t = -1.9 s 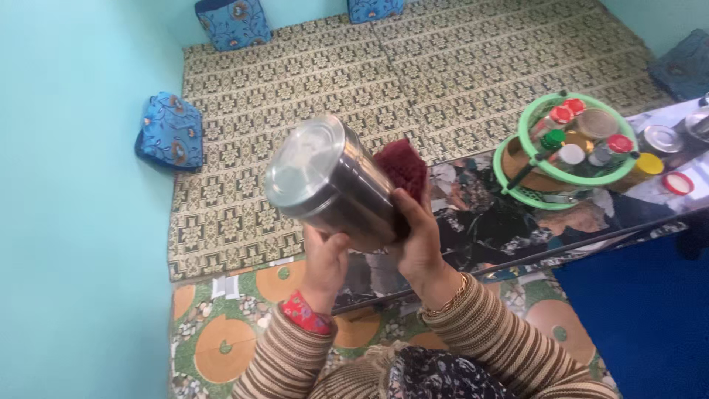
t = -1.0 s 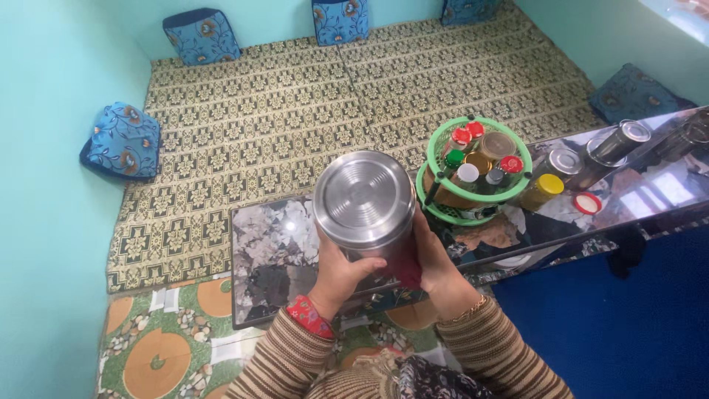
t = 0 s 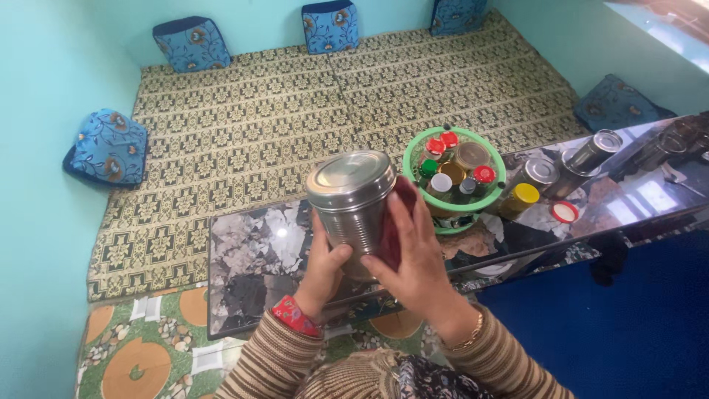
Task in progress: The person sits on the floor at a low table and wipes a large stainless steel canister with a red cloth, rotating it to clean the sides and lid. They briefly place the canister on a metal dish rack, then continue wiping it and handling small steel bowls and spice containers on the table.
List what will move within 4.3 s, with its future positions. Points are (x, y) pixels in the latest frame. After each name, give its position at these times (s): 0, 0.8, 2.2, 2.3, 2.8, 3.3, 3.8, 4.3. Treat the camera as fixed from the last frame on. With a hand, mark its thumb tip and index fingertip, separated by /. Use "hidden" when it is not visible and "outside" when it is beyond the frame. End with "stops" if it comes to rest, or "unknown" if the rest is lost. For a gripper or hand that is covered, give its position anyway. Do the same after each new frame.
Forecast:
large stainless steel canister: (353, 208) (328, 188) (304, 195) (307, 196) (297, 208) (316, 208) (307, 214) (315, 202)
dark red cloth: (397, 222) (370, 229) (343, 178) (355, 179) (326, 185) (360, 238) (337, 195) (359, 186)
left hand: (348, 247)/(331, 189) (291, 196)/(316, 181) (270, 198)/(284, 171) (276, 205)/(282, 170) (253, 200)/(295, 185) (284, 221)/(281, 183) (273, 207)/(304, 196) (270, 203)/(297, 185)
right hand: (369, 253)/(400, 189) (347, 228)/(360, 167) (322, 208)/(333, 152) (334, 189)/(345, 153) (318, 235)/(308, 180) (349, 187)/(350, 175) (321, 234)/(321, 176) (340, 205)/(349, 161)

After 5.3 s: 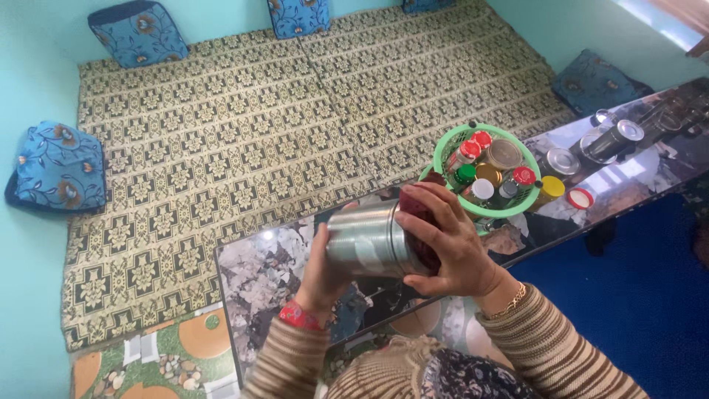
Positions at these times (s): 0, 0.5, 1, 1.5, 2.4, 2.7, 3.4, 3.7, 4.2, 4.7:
large stainless steel canister: (369, 238) (392, 228) (396, 230) (351, 223) (336, 219) (347, 226) (345, 226) (380, 238) (461, 268) (590, 306)
dark red cloth: (419, 222) (435, 219) (450, 217) (401, 208) (396, 223) (393, 208) (391, 211) (434, 228) (524, 273) (686, 339)
left hand: (323, 223)/(353, 202) (352, 236)/(346, 194) (350, 235)/(361, 203) (307, 233)/(317, 201) (286, 235)/(304, 207) (300, 237)/(316, 209) (300, 228)/(325, 204) (337, 238)/(352, 207) (407, 236)/(444, 228) (547, 298)/(546, 275)
right hand: (404, 272)/(404, 207) (436, 212)/(432, 184) (428, 235)/(440, 186) (406, 224)/(399, 191) (398, 239)/(385, 213) (397, 212)/(387, 187) (379, 243)/(374, 190) (407, 253)/(420, 199) (490, 316)/(512, 257) outside/(706, 293)

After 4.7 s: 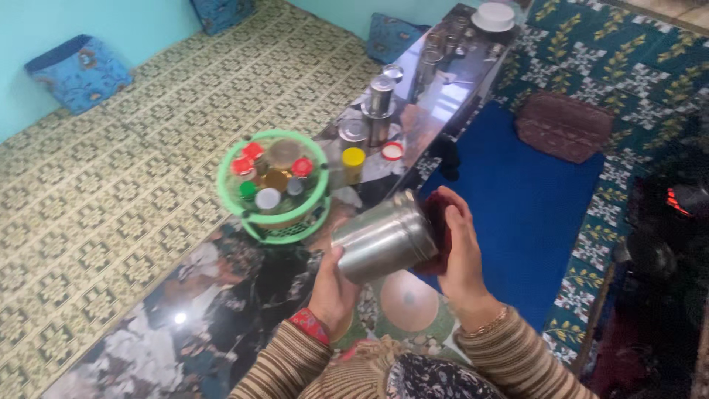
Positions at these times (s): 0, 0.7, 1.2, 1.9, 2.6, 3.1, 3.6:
large stainless steel canister: (383, 236) (465, 192) (491, 175) (524, 135) (662, 82) (686, 79) (647, 55)
dark red cloth: (436, 231) (508, 182) (540, 184) (575, 137) outside outside (708, 69)
left hand: (339, 247)/(353, 226) (460, 216)/(442, 178) (460, 176)/(482, 174) (496, 137)/(518, 132) (639, 115)/(627, 88) (663, 92)/(643, 71) (616, 69)/(616, 62)
right hand: (449, 209)/(440, 188) (482, 210)/(521, 164) (534, 166)/(522, 139) (545, 144)/(569, 110) (636, 128)/outside outside (679, 79)/(701, 42)

